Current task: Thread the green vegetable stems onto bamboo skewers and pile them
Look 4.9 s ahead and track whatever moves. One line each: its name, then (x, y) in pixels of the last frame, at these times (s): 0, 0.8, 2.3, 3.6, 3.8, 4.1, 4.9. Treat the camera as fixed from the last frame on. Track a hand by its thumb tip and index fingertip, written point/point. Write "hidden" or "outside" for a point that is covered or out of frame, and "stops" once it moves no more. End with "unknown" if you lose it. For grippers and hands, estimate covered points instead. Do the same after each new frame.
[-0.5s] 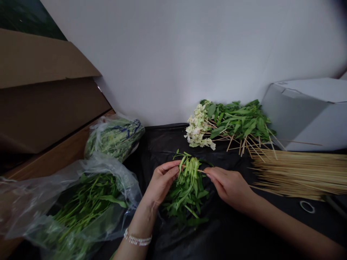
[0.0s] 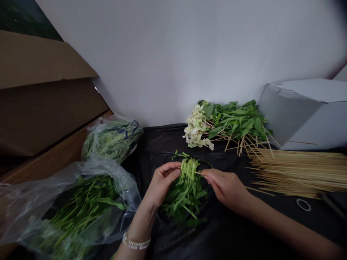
bamboo skewer loaded with green stems: (189, 172) (159, 153) (247, 117) stops
bamboo skewer: hidden hidden hidden (242, 175) (217, 159) (205, 168) (200, 172)
leafy green vegetable stems: hidden hidden hidden (187, 184) (187, 179) (186, 172) (187, 173)
left hand: (181, 171)/(182, 164) (166, 163)/(164, 157) (182, 171)/(183, 172) (191, 181)/(195, 179) (191, 178)/(193, 177) (185, 169)/(186, 165) (187, 172)/(185, 167)
right hand: (208, 178)/(201, 177) (220, 160)/(215, 162) unknown

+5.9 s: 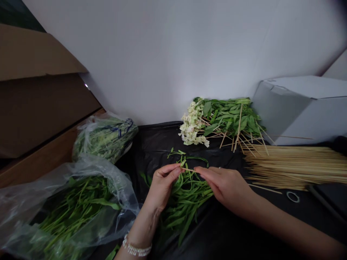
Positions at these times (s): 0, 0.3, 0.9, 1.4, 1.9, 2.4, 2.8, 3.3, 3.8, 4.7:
bamboo skewer: (194, 170) (194, 171) (194, 171) (193, 173) (192, 173) (225, 132) (218, 138) (197, 155) (193, 165) (193, 165)
leafy green vegetable stems: (183, 170) (183, 171) (183, 171) (185, 173) (186, 174) (212, 150) (207, 152) (192, 163) (189, 172) (190, 172)
left hand: (183, 169)/(181, 166) (182, 169)/(181, 166) (183, 170)/(182, 167) (185, 172)/(184, 170) (184, 172)/(184, 171) (188, 175)/(193, 171) (187, 175)/(192, 173) (180, 166)/(176, 161) (176, 164)/(177, 159) (175, 165)/(175, 160)
right hand: (208, 177)/(194, 171) (207, 176)/(194, 170) (207, 177)/(193, 171) (206, 180)/(193, 175) (203, 179)/(195, 179) (231, 149)/(222, 146) (226, 153)/(217, 150) (211, 167)/(203, 165) (207, 172)/(199, 170) (208, 172)/(199, 170)

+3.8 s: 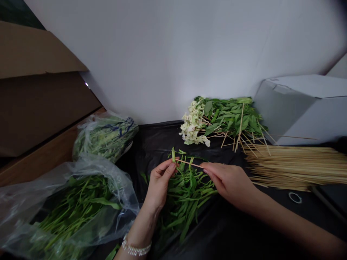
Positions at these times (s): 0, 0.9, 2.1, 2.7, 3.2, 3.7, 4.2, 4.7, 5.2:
bamboo skewer: (194, 165) (194, 165) (226, 134) (198, 160) (197, 166) stops
leafy green vegetable stems: (190, 172) (191, 172) (211, 149) (192, 171) (190, 176) stops
left hand: (177, 164)/(178, 159) (175, 165)/(175, 160) (198, 185)/(201, 179) (173, 164)/(173, 158) (184, 171)/(181, 167) (176, 164)/(174, 159) (174, 164)/(172, 160) stops
right hand: (208, 172)/(200, 170) (209, 172)/(200, 170) (233, 150)/(224, 148) (214, 167)/(206, 169) (208, 171)/(201, 172) stops

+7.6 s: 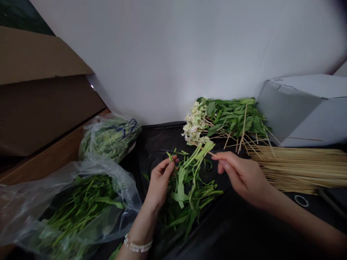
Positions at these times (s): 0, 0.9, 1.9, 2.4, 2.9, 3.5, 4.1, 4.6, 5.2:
bamboo skewer: (209, 152) (197, 167) (196, 169) (197, 167) (226, 136) (224, 143) (208, 159) (198, 166) (197, 167)
leafy green vegetable stems: (195, 162) (189, 176) (188, 177) (189, 175) (211, 135) (207, 142) (204, 184) (189, 181) (188, 181)
left hand: (175, 163)/(176, 157) (180, 165)/(178, 160) (180, 166)/(179, 166) (185, 169)/(186, 166) (199, 183)/(198, 180) (203, 196)/(205, 192) (178, 165)/(175, 160) stops
right hand: (223, 164)/(213, 161) (210, 174)/(202, 174) (210, 177)/(201, 177) (210, 174)/(203, 175) (230, 151)/(223, 146) (230, 156)/(222, 149) (222, 167)/(213, 166) (212, 173)/(203, 171) (211, 173)/(202, 173)

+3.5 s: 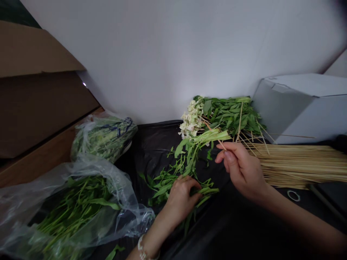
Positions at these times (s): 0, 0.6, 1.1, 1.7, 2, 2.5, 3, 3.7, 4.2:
bamboo skewer: (220, 141) (205, 157) (194, 165) (194, 166) (194, 167) (195, 164) (220, 140) (229, 135) (196, 162)
leafy green vegetable stems: (203, 141) (200, 183) (186, 180) (185, 180) (184, 181) (185, 178) (209, 130) (211, 129) (185, 175)
left hand: (200, 194)/(202, 191) (175, 164)/(171, 159) (174, 164)/(170, 159) (175, 165)/(172, 160) (172, 164)/(171, 160) (178, 166)/(175, 160) (207, 191)/(209, 189) (186, 170)/(183, 169) (171, 161)/(170, 159)
right hand: (226, 155)/(218, 147) (219, 165)/(210, 164) (208, 171)/(199, 170) (207, 172)/(199, 171) (208, 173)/(198, 172) (208, 170)/(201, 171) (224, 149)/(220, 146) (233, 147)/(226, 145) (210, 168)/(202, 166)

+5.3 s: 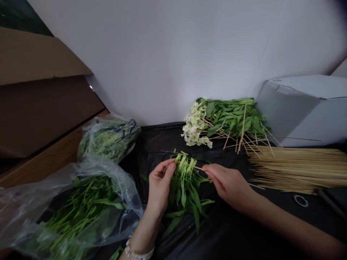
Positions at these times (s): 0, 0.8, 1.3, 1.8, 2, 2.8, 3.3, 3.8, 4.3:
bamboo skewer: (197, 168) (197, 172) (195, 169) (187, 156) (187, 152) (227, 115) (258, 121) (254, 129) (254, 129)
leafy green vegetable stems: (186, 181) (185, 181) (184, 175) (160, 169) (160, 165) (205, 101) (270, 89) (267, 94) (267, 94)
left hand: (176, 164)/(176, 162) (181, 168)/(181, 167) (187, 172)/(187, 172) (162, 158)/(161, 160) (168, 162)/(163, 156) (192, 175)/(190, 169) (192, 174)/(191, 169) (191, 177)/(192, 175) (186, 181)/(188, 183)
right hand: (210, 174)/(201, 173) (208, 177)/(201, 178) (208, 175)/(200, 174) (219, 160)/(217, 161) (219, 158)/(219, 161) (235, 137)/(230, 142) (252, 132)/(253, 127) (250, 150)/(252, 153) unknown

